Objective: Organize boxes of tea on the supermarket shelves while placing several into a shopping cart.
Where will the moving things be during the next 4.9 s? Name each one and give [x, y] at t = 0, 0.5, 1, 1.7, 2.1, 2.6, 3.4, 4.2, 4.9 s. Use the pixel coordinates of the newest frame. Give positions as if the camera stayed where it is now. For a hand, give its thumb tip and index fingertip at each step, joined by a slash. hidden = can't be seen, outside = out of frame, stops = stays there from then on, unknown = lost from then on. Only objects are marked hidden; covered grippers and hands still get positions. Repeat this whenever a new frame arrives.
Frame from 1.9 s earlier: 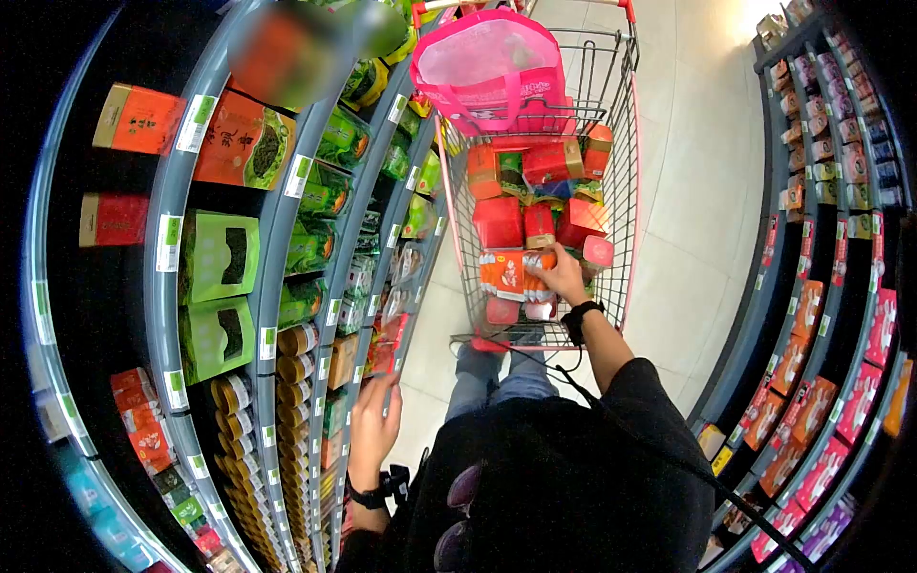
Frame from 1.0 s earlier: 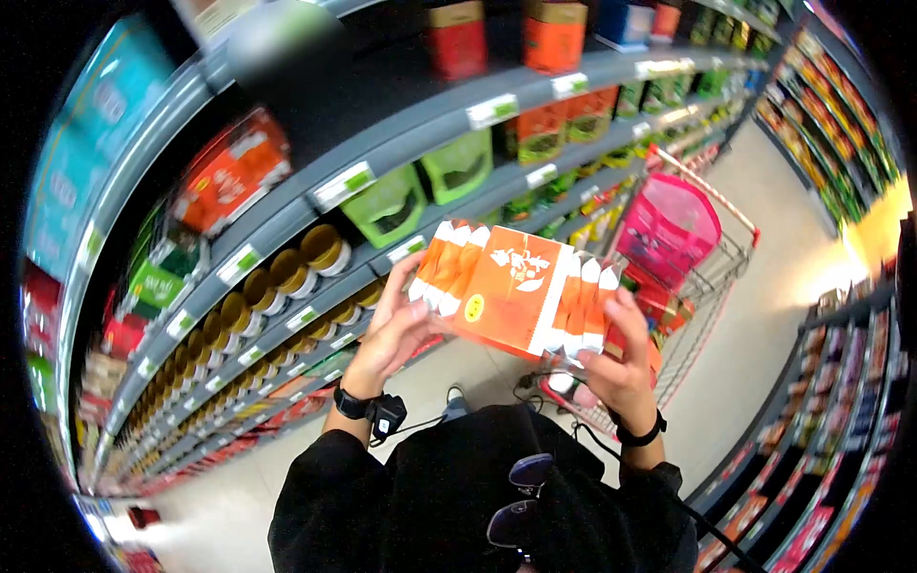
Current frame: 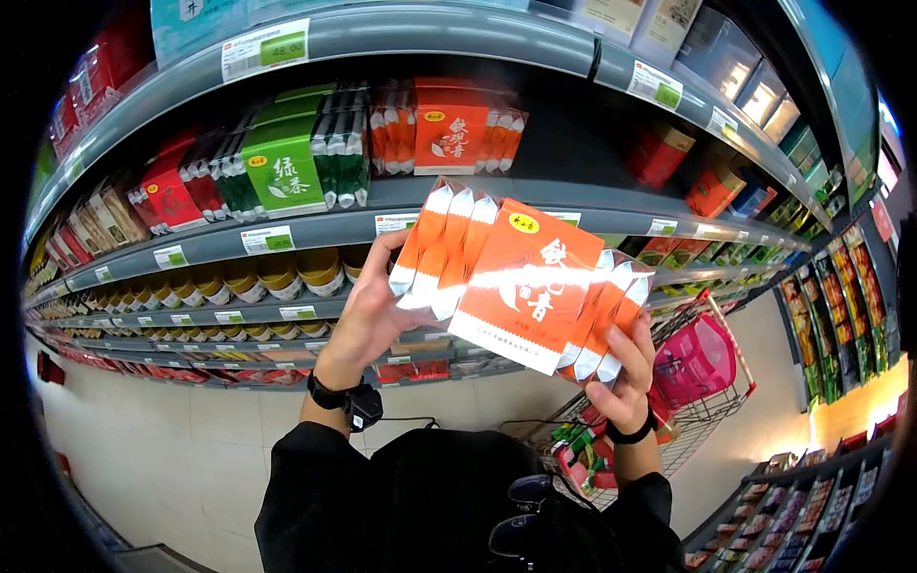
orange pack of tea sachets: [519, 282] [505, 288] [510, 301] [521, 193] [479, 143] [461, 150] [440, 156] [436, 148] [436, 148]
shopping cart with red trim: [666, 394] [666, 394] [666, 394] [666, 394] [666, 394] [666, 394] [666, 394] [658, 421] [672, 409]
left hand: [380, 273]/[412, 229] [334, 267]/[390, 220] [343, 277]/[398, 235] [404, 226]/[388, 176] [387, 186]/[366, 147] [386, 182]/[374, 163] [411, 218]/[399, 182] [575, 448]/[576, 428] [592, 432]/[597, 412]
right hand: [565, 365]/[587, 388] [557, 340]/[621, 301] [563, 356]/[627, 334] [619, 247]/[644, 193] [538, 179]/[565, 137] [518, 180]/[552, 142] [519, 204]/[562, 159] [623, 515]/[639, 518] [636, 501]/[651, 498]

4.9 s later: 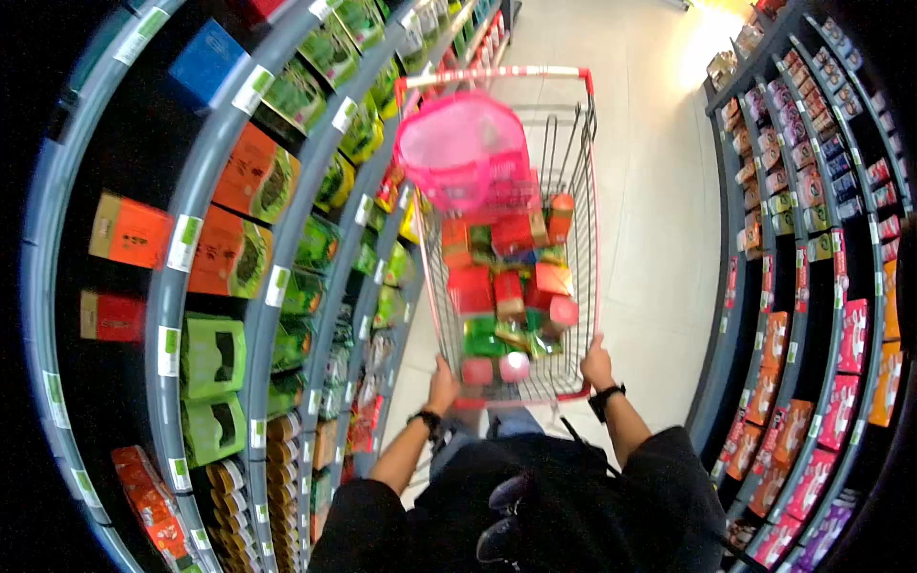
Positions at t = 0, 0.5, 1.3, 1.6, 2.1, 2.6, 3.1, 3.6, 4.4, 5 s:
shopping cart with red trim: [504, 244] [530, 199] [536, 153] stops
red tea tin with gold lid: [113, 317] [113, 317] [106, 309] [113, 301] [155, 376] [199, 360] [227, 352] [246, 326] [252, 326] [206, 379]
left hand: [452, 376]/[436, 354] [462, 317]/[453, 299] [90, 323]/[66, 332] [96, 308]/[71, 331] [137, 455]/[107, 434] [156, 450]/[145, 388] [162, 446]/[144, 387] [183, 418]/[132, 366] [197, 422]/[132, 359] [178, 437]/[148, 401]
right hand: [586, 358]/[601, 333] [595, 307]/[602, 273] [484, 315]/[483, 288] [327, 343]/[314, 325] [171, 424]/[134, 330] [234, 436]/[167, 348] [262, 445]/[219, 309] [283, 424]/[261, 284] [307, 419]/[271, 277] [238, 342]/[233, 366]

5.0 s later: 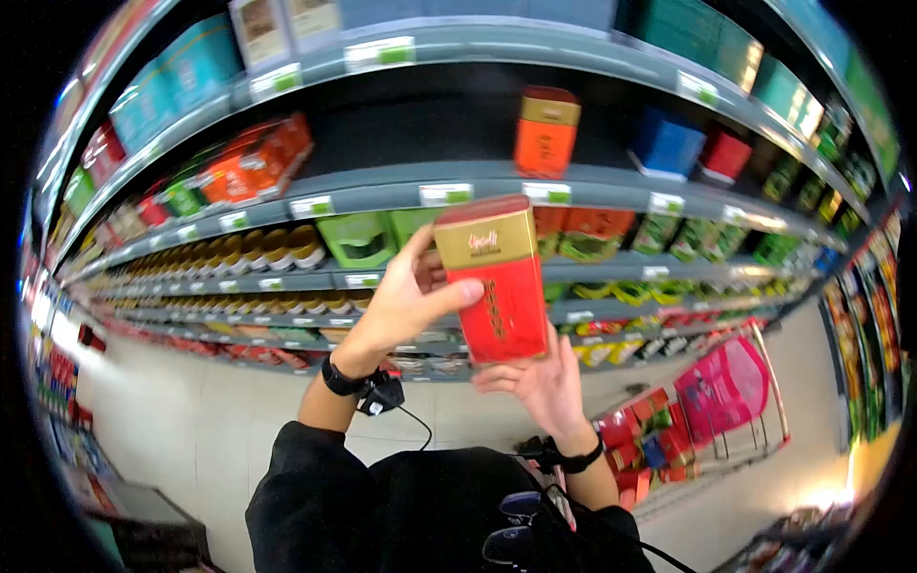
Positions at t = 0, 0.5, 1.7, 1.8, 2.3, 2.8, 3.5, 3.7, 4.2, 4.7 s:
red tea tin with gold lid: [493, 281] [319, 147] [344, 138] [342, 138] [307, 146] stops
left hand: [479, 287]/[462, 222] [304, 141]/[289, 123] [314, 180]/[306, 155] [311, 188]/[304, 163] [315, 206]/[306, 175] [358, 280]/[356, 226] [596, 416]/[614, 383] [576, 430]/[588, 407] [557, 435]/[560, 414] [579, 440]/[582, 421]
right hand: [567, 330]/[517, 308] [471, 352]/[458, 337] [347, 172]/[357, 133] [344, 172]/[354, 133] [323, 187]/[325, 151] [394, 238]/[398, 217] [627, 383]/[593, 360] [615, 423]/[617, 409] [607, 492]/[637, 482] [615, 488]/[635, 489]

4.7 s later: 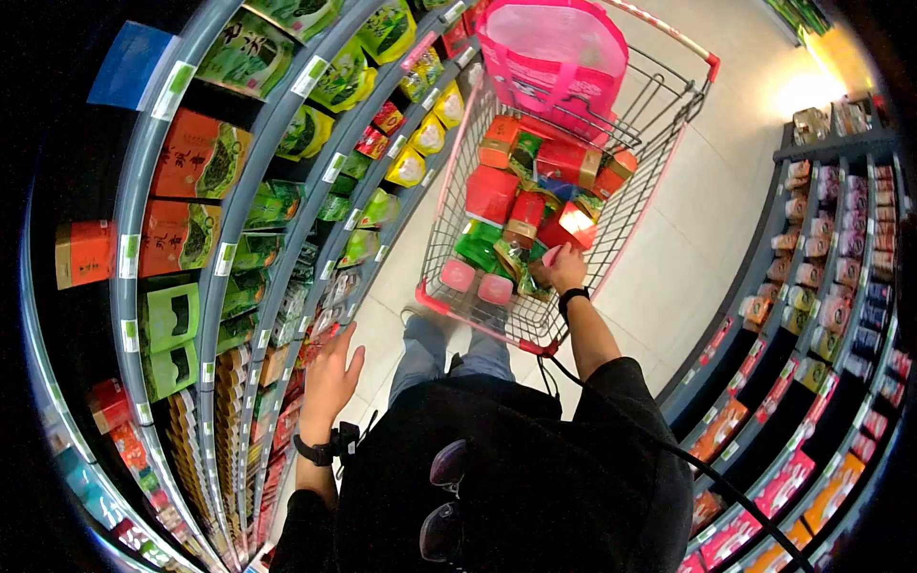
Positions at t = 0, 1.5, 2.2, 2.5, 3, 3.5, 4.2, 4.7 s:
pinkish-red tea tin with gold lid: [553, 261] [166, 414] [162, 407] [148, 386] [97, 379] [90, 405] [111, 427] [101, 398]
left hand: [361, 350]/[351, 324] [187, 466]/[173, 415] [191, 443]/[170, 404] [187, 420]/[153, 382] [86, 295]/[68, 296] [90, 274]/[70, 270] [93, 289]/[72, 289] [92, 291]/[73, 290]
right hand: [538, 268]/[565, 247] [182, 455]/[161, 387] [173, 444]/[145, 388] [158, 434]/[130, 370] [87, 414]/[88, 342] [69, 398]/[73, 394] [86, 433]/[88, 386] [106, 441]/[69, 332]

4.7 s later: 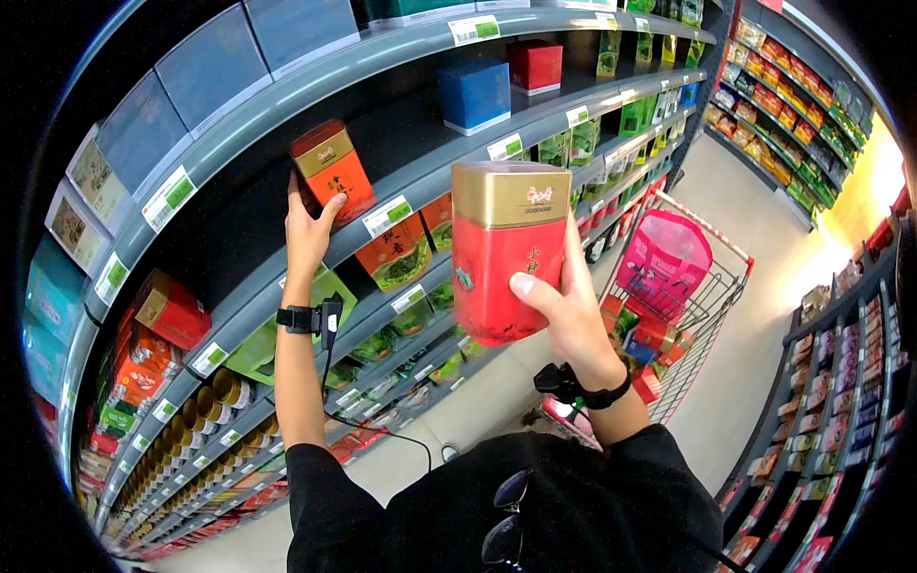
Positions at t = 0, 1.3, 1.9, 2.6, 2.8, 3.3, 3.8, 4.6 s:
pinkish-red tea tin with gold lid: [509, 252] [406, 144] [361, 152] stops
orange tea tin with gold lid: [334, 172] [283, 204] [263, 220] stops
red tea tin with gold lid: [615, 373] [615, 373] [615, 373] [615, 373] [615, 373] [620, 368] [638, 359] [536, 311]
left hand: [340, 195]/[296, 169] [289, 228]/[240, 204] [268, 249]/[227, 226] [323, 304]/[300, 278] [455, 359]/[455, 348] [510, 406]/[509, 399] [543, 378]/[542, 372] [507, 357]/[482, 304]
right hand: [510, 277]/[545, 188] [397, 159]/[437, 107] [364, 173]/[366, 126] [592, 213]/[582, 196] [700, 318]/[700, 309] [614, 373]/[636, 379] [632, 367]/[649, 370] [584, 329]/[605, 257]

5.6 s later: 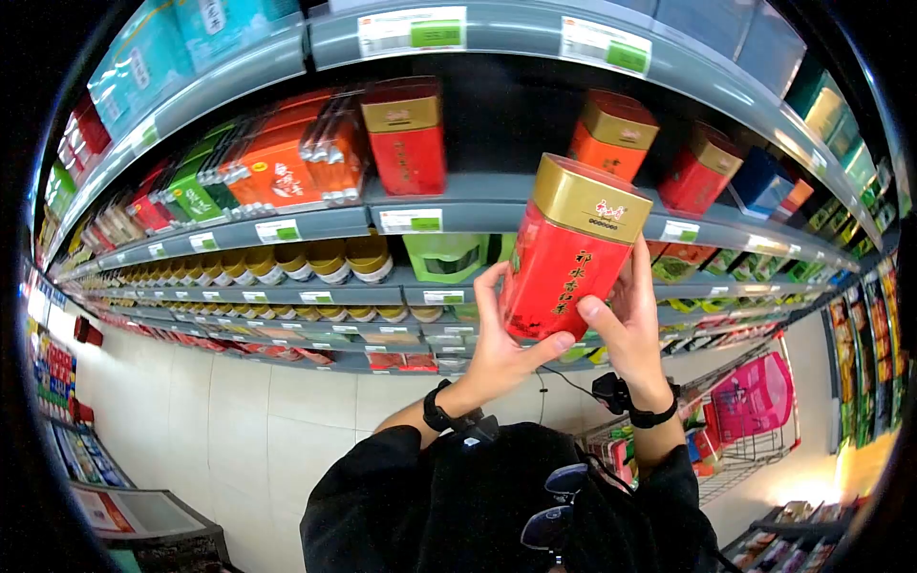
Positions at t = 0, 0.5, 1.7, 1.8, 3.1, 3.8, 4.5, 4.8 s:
red tea tin with gold lid: [573, 251] [518, 133] [470, 140] stops
red tea tin with gold lid: [707, 445] [707, 445] [707, 445] [707, 445] [710, 445] [727, 413] [557, 438] [541, 372]
left hand: [569, 336]/[510, 262] [466, 283]/[437, 229] [536, 376]/[543, 361] [566, 394]/[574, 383] [673, 442]/[671, 435] [692, 464]/[706, 399] [532, 483]/[474, 452] [516, 443]/[480, 364]
right hand: [577, 298]/[628, 218] [494, 165]/[564, 105] [634, 382]/[648, 357] [669, 422]/[681, 407] [719, 454]/[712, 461] [751, 441]/[777, 393] [519, 505]/[626, 397] [507, 454]/[635, 334]

